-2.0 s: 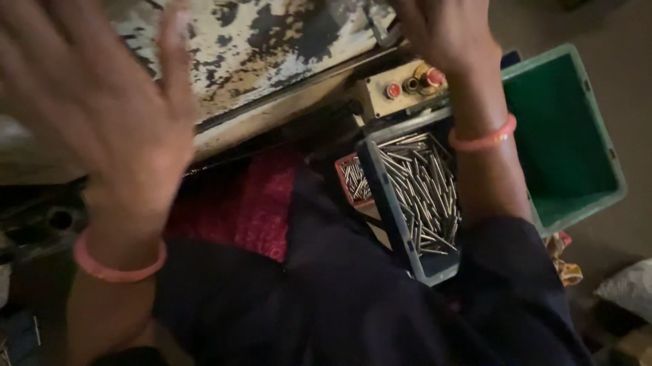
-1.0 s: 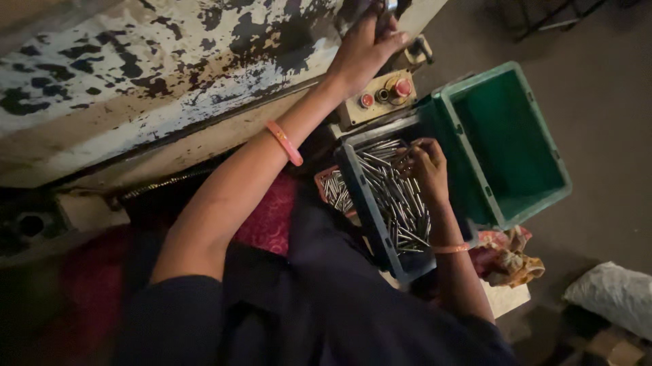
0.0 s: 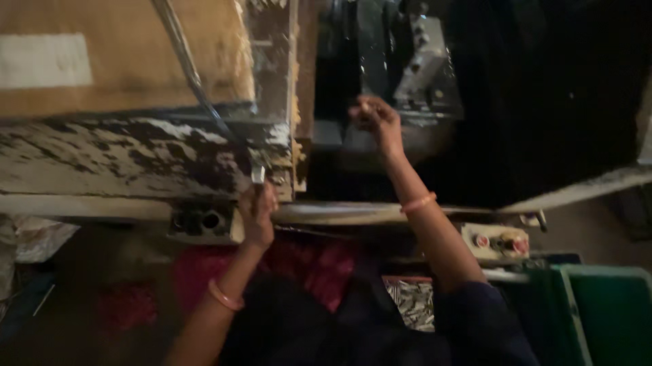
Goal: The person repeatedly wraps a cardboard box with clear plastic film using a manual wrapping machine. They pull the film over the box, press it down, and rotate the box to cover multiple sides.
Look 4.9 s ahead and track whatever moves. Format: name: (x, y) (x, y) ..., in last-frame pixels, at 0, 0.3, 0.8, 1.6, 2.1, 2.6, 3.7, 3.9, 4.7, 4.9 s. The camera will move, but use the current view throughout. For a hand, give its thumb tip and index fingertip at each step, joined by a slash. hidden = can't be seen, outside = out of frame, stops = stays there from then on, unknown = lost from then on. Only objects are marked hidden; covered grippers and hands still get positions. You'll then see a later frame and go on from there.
sliding machine door with plastic-covered cardboard top: (112, 107) (95, 101) (98, 98) (128, 90) (128, 90) (128, 90) (88, 111) (141, 121) (355, 136) (362, 140)
thin steel pin: (365, 108) (360, 28) (365, 25) hidden hidden hidden hidden hidden hidden hidden
thin steel pin: hidden hidden hidden hidden hidden hidden (384, 114) (425, 154) hidden hidden
left hand: (266, 189)/(268, 204) (276, 203)/(275, 217) (281, 211)/(282, 211) (271, 213)/(264, 199) (186, 231)/(181, 236) (178, 226)/(188, 234) (281, 190)/(262, 172) (278, 189)/(231, 175) (467, 215)/(443, 169) (480, 212)/(482, 162)
right hand: (366, 108)/(365, 102) (358, 24)/(362, 16) (385, 3)/(377, 4) (359, 2)/(351, 11) (370, 8)/(368, 20) (356, 10)/(358, 19) (376, 98)/(361, 96) (416, 154)/(407, 146) (512, 252)/(507, 235) (486, 243)/(483, 230)

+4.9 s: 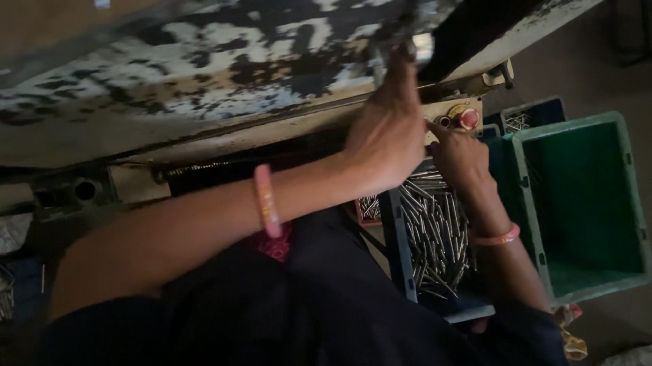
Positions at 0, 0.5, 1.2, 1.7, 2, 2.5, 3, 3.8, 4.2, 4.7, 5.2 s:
sliding machine door with plastic-covered cardboard top: (204, 56) (225, 50) outside stops
left hand: (401, 120)/(394, 49) (419, 111)/(452, 42) outside outside outside outside outside outside outside outside outside
right hand: (436, 147)/(434, 132) (435, 148)/(441, 130) outside outside outside outside outside outside outside outside outside

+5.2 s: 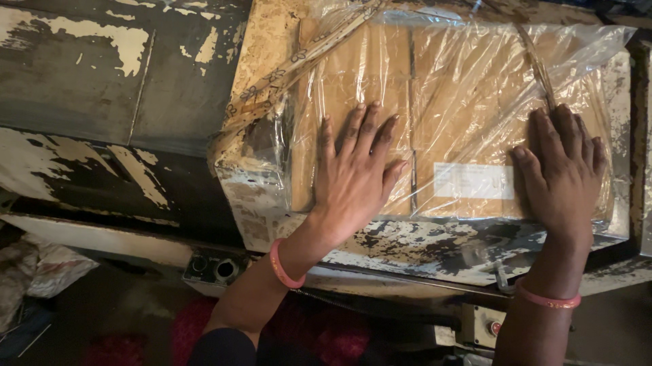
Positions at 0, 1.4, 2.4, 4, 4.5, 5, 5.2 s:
sliding machine door with plastic-covered cardboard top: (421, 175) (421, 175) (421, 175) (421, 175) (421, 175) (385, 228) (370, 221)
thin steel pin: hidden hidden hidden hidden hidden outside (522, 355)
left hand: (403, 163)/(388, 117) (403, 161)/(387, 116) (401, 162)/(386, 115) (367, 203)/(361, 173) (512, 285)/(515, 251) (554, 258)/(546, 259) (554, 259)/(541, 255)

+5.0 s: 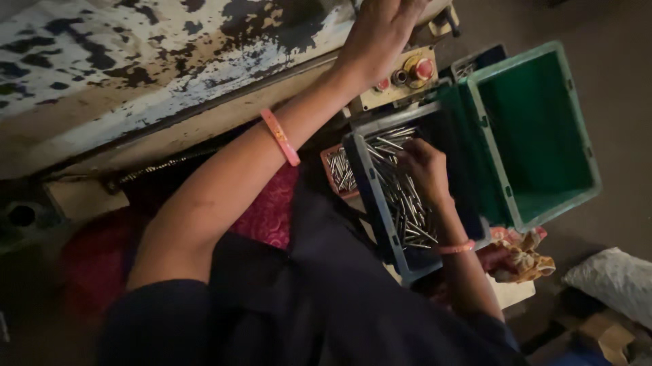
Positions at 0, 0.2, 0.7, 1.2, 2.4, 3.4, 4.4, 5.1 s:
sliding machine door with plastic-covered cardboard top: (173, 61) (136, 68) outside outside hidden hidden hidden outside
thin steel pin: (401, 149) (416, 128) (364, 86) outside outside hidden hidden hidden
left hand: outside outside (216, 72)/(226, 74) (63, 135)/(101, 144) (84, 148)/(114, 150) (66, 213)/(65, 214) (42, 210)/(35, 218) (36, 164)/outside
right hand: (401, 152)/(401, 152) (412, 143)/(404, 144) (346, 97)/(342, 88) outside outside outside outside outside

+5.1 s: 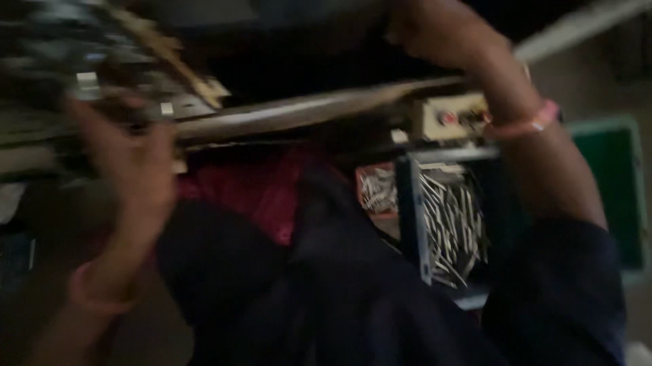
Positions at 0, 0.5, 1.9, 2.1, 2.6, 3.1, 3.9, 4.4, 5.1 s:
sliding machine door with plastic-covered cardboard top: (71, 56) (213, 40) outside stops
left hand: (176, 124)/(116, 81) (320, 121)/(286, 60) outside outside outside outside outside outside outside
right hand: (411, 38)/(403, 33) (565, 152)/(561, 146) outside outside outside outside outside outside outside

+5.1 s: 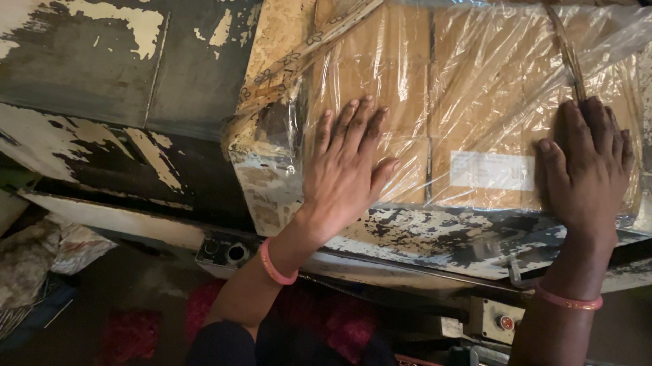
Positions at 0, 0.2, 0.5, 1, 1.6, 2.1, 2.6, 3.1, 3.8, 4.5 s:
left hand: (396, 158)/(375, 109) (396, 158)/(375, 108) (395, 159)/(374, 109) (395, 158)/(374, 108) (395, 159)/(374, 109) (396, 159)/(376, 109) (396, 159)/(376, 109) (395, 158)/(375, 109) (392, 155)/(372, 104) (431, 209)/(412, 154)

